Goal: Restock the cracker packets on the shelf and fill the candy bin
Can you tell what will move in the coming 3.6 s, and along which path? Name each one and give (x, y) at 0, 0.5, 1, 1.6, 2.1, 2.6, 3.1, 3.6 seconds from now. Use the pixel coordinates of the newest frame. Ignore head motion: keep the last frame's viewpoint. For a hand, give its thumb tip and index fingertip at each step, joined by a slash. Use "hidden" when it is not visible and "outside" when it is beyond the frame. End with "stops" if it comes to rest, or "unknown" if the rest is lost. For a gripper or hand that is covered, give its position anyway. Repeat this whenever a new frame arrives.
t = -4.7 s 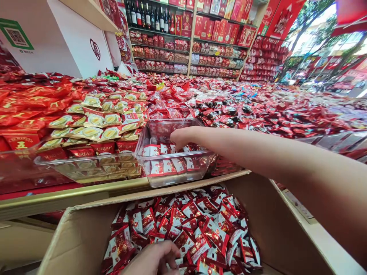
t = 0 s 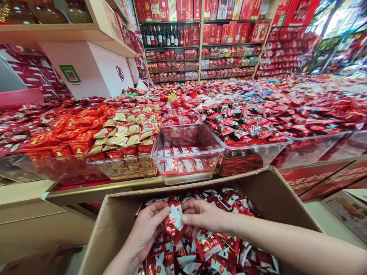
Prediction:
red and white candy packet: (175, 222) (186, 215) (187, 217) hidden hidden hidden hidden hidden
red and white candy packet: hidden hidden hidden hidden (185, 225) (184, 215) (180, 212) (182, 221)
left hand: (171, 206)/(169, 206) (179, 219)/(179, 213) (170, 211)/(175, 214) (171, 243)/(176, 227) (188, 232)/(183, 211) (184, 217)/(184, 224) (177, 207)/(183, 208) (181, 210)/(175, 196)
right hand: (181, 220)/(179, 215) (184, 205)/(190, 213) (189, 212)/(193, 216) (207, 235)/(206, 233) (186, 212)/(190, 217) (190, 201)/(194, 206) (186, 214)/(184, 216) (183, 218)/(183, 208)

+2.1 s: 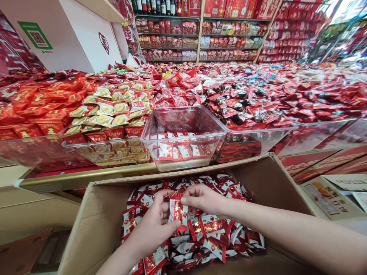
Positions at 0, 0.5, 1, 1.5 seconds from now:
red and white candy packet: (178, 212) (177, 203) (173, 200) (175, 209)
left hand: (180, 219)/(176, 198) (177, 205)/(176, 211) (170, 195)/(176, 196) (173, 199)/(168, 184)
right hand: (179, 200)/(183, 204) (184, 189)/(187, 193) (179, 203)/(177, 204) (175, 206)/(176, 196)

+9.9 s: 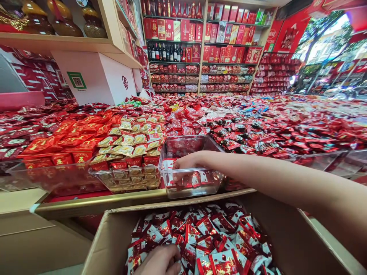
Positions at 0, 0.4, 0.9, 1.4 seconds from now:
right hand: (172, 186)/(175, 186) (175, 168)/(174, 169) (173, 235)/(170, 228) (172, 227)/(169, 224)

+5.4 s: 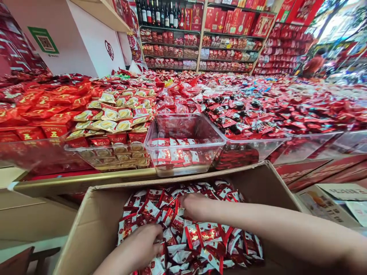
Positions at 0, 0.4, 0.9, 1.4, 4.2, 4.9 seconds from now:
red and white candy packet: hidden (172, 210) (188, 214) (177, 204) hidden hidden
left hand: (160, 248)/(164, 244) (164, 205)/(168, 202) (178, 223)/(181, 227) (170, 201)/(174, 203) (177, 242)/(180, 234) (160, 244)/(161, 235)

